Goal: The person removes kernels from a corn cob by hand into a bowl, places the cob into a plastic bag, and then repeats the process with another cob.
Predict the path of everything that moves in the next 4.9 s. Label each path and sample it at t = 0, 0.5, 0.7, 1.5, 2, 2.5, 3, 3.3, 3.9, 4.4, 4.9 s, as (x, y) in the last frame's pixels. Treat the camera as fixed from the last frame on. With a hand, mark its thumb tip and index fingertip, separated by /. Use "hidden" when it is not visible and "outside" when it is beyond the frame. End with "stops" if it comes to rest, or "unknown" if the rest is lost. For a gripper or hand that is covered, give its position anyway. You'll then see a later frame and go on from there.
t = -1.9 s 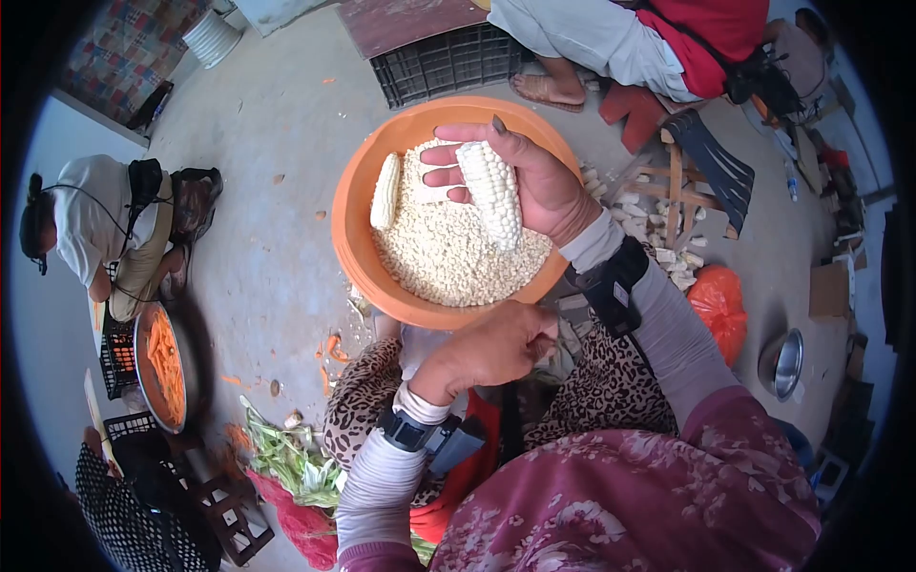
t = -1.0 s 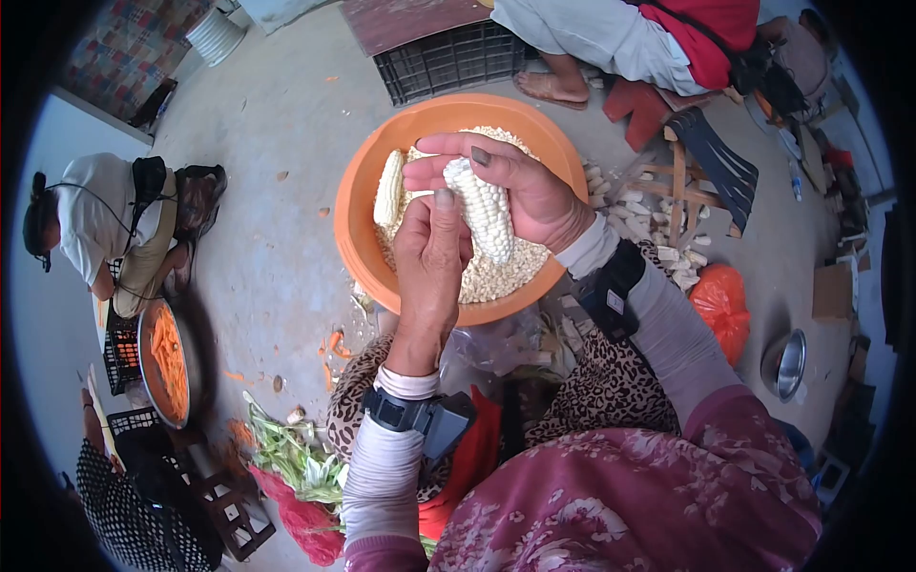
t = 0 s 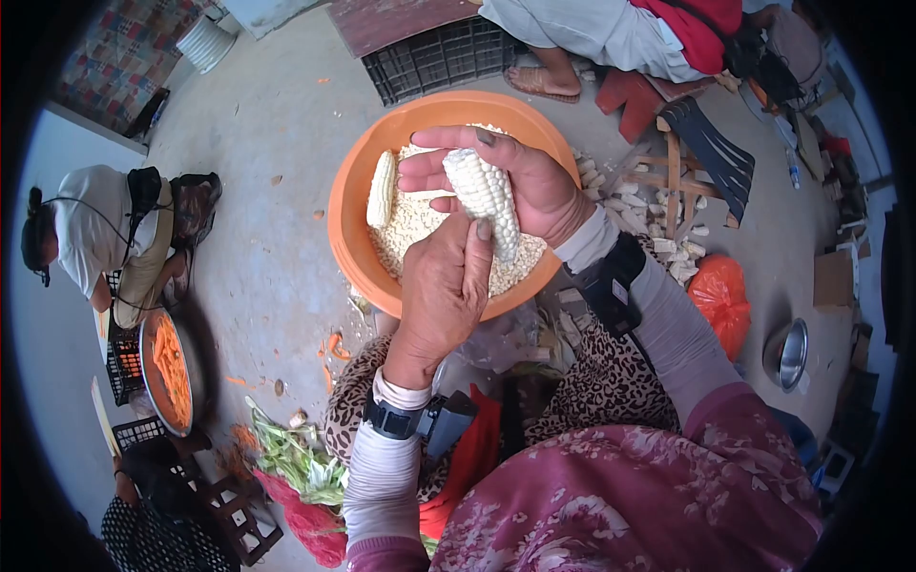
white half corn cob: (482, 199) (478, 198) (471, 209) (451, 203) (440, 197) (452, 203) (433, 197) (434, 195) (437, 194) (408, 191) (438, 199)
left hand: (484, 224)/(479, 247) (544, 327)/(514, 326) (447, 216)/(432, 239) (488, 218)/(465, 194) (468, 223)/(465, 200) (486, 245)/(473, 212) (476, 233)/(452, 196) (474, 234)/(451, 196) (467, 226)/(456, 213) (438, 209)/(435, 205) (468, 231)/(455, 204)
right hand: (487, 132)/(417, 144) (473, 141)/(421, 142) (465, 154)/(411, 151) (457, 136)/(410, 150) (474, 129)/(412, 137) (465, 141)/(439, 146) (533, 87)/(516, 83) (478, 129)/(450, 119) (459, 164)/(458, 157) (540, 78)/(529, 92) (470, 134)/(445, 127)

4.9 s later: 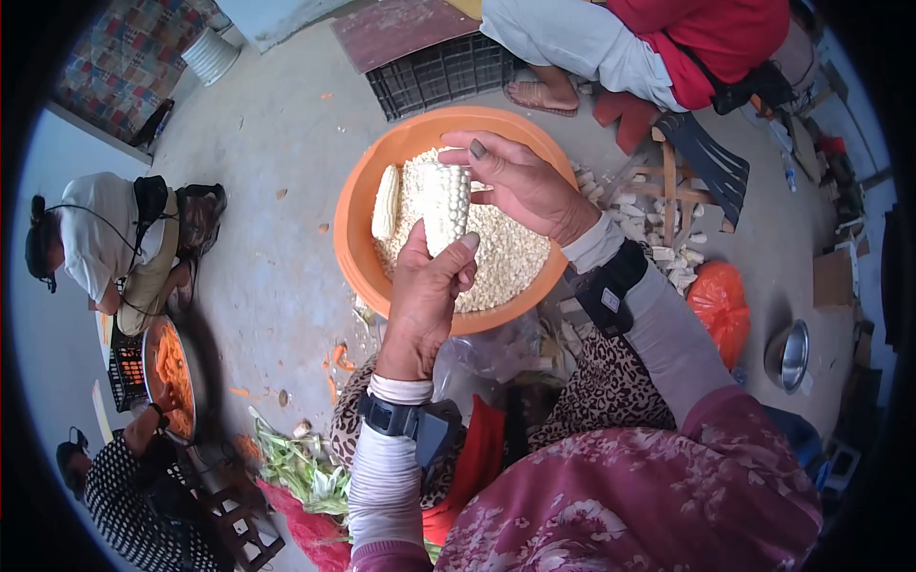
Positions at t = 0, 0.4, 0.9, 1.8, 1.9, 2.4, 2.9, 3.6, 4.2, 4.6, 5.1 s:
right hand: (475, 148)/(451, 141) (456, 156)/(421, 164) (454, 156)/(423, 174) (455, 166)/(422, 167) (457, 167)/(423, 167) (458, 148)/(421, 163) (454, 158)/(426, 169) (446, 165)/(418, 170) stops

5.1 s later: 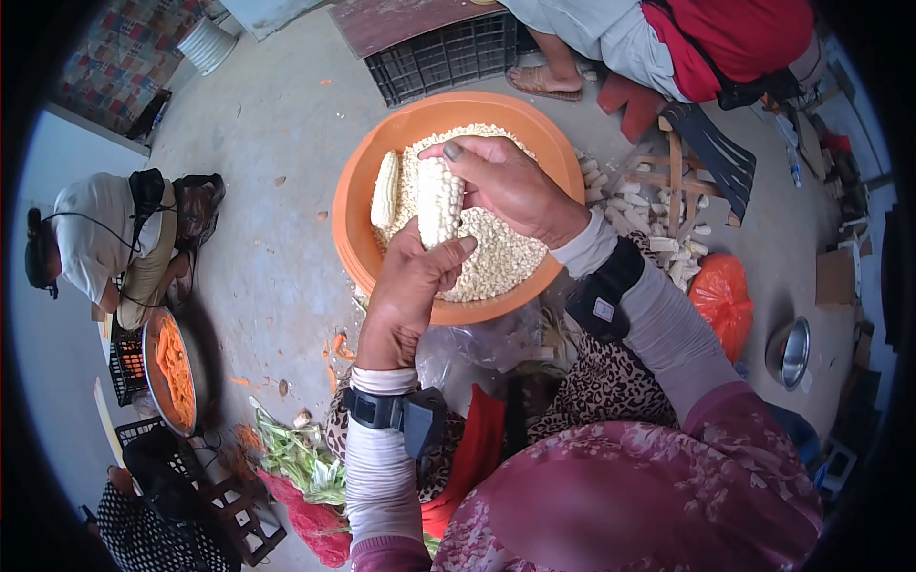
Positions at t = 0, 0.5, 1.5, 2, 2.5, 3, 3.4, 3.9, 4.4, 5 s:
left hand: (472, 243)/(464, 223) (469, 243)/(456, 214) (454, 246)/(434, 214) (440, 246)/(425, 218) (427, 242)/(418, 218) (421, 238)/(412, 213) (411, 232)/(408, 209) (411, 231)/(406, 208) stops
right hand: (449, 152)/(424, 164) (446, 150)/(433, 161) (454, 145)/(429, 164) (448, 158)/(427, 168) (448, 160)/(429, 165) (456, 142)/(428, 153) (441, 160)/(423, 158) (456, 136)/(428, 138) (450, 148)/(428, 148) (443, 138)/(434, 153)

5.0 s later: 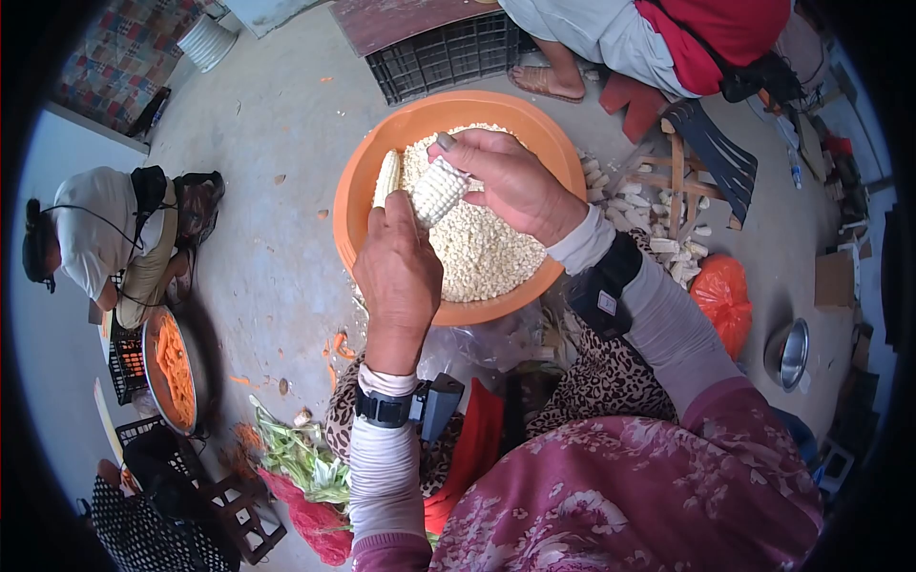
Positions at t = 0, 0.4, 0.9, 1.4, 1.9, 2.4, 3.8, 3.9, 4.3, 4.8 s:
white half corn cob: (437, 192) (433, 198) (425, 200) (432, 189) (451, 192) (457, 194) (461, 190) (462, 193) (458, 198) (374, 182)
left hand: (412, 230)/(407, 205) (427, 235)/(410, 208) (425, 234)/(406, 215) (440, 229)/(424, 206) (479, 232)/(464, 202) (492, 235)/(475, 204) (433, 194)/(441, 229) (376, 192)/(396, 216) (409, 185)/(423, 198) (376, 187)/(408, 185)
right hand: (447, 140)/(438, 155) (438, 173)/(426, 163) (433, 179)/(439, 176) (536, 84)/(539, 86) (487, 131)/(470, 135) (461, 146)/(437, 151) (454, 131)/(443, 138) (455, 133)/(441, 141) (448, 133)/(440, 147) (423, 204)/(412, 166)

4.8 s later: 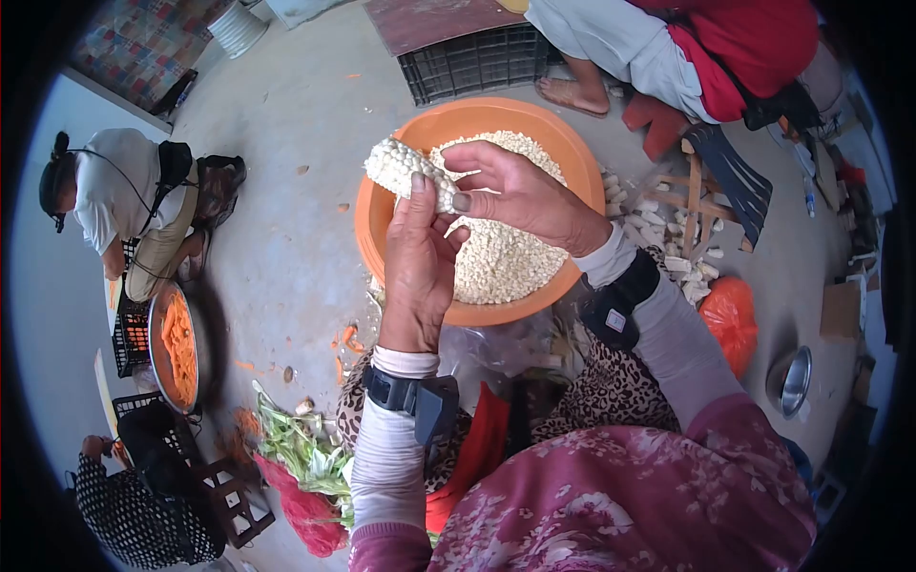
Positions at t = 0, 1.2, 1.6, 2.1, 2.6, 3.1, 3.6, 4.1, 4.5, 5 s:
white half corn cob: (411, 174) (493, 151) (495, 154) (495, 156) (496, 154) (494, 156) (500, 153) stops
left hand: (412, 180)/(441, 182) (427, 181)/(477, 194) (436, 178)/(483, 197) (474, 186)/(496, 200) (455, 183)/(487, 190) (473, 185)/(495, 206) (488, 196)/(496, 199) (470, 186)/(492, 203) (487, 190)/(506, 204) (470, 184)/(496, 191)
right hand: (458, 199)/(447, 163) (518, 106)/(484, 112) (517, 108)/(490, 114) (518, 111)/(491, 117) (521, 108)/(488, 115) (521, 107)/(479, 118) (527, 104)/(495, 114) (516, 116)/(484, 120) (523, 113)/(485, 119) (525, 109)/(497, 115)

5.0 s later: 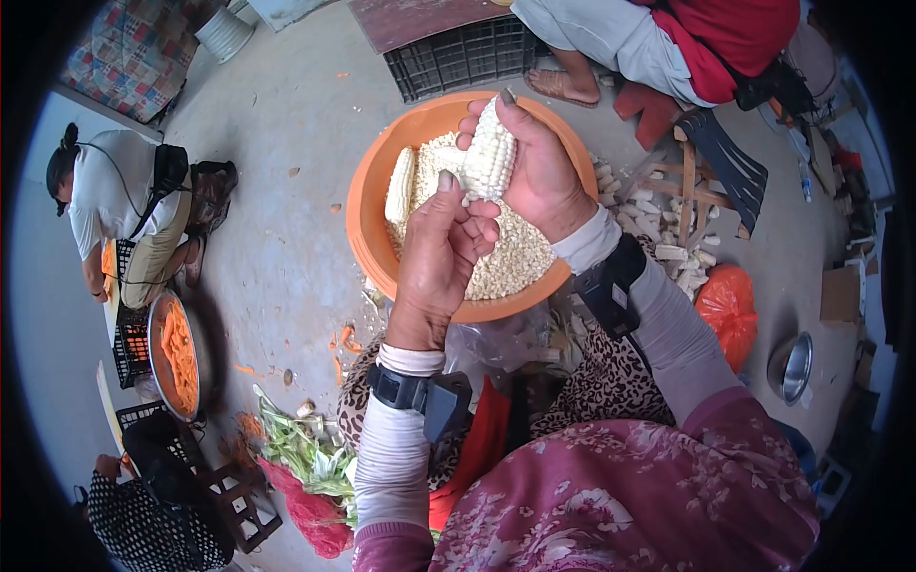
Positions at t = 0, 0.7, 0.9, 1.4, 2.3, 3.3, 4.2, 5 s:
left hand: (454, 182)/(481, 187) (430, 186)/(469, 195) (423, 178)/(466, 194) (448, 183)/(477, 197) (462, 184)/(480, 198) (465, 184)/(481, 195) (462, 175)/(483, 188) (478, 182)/(493, 204)

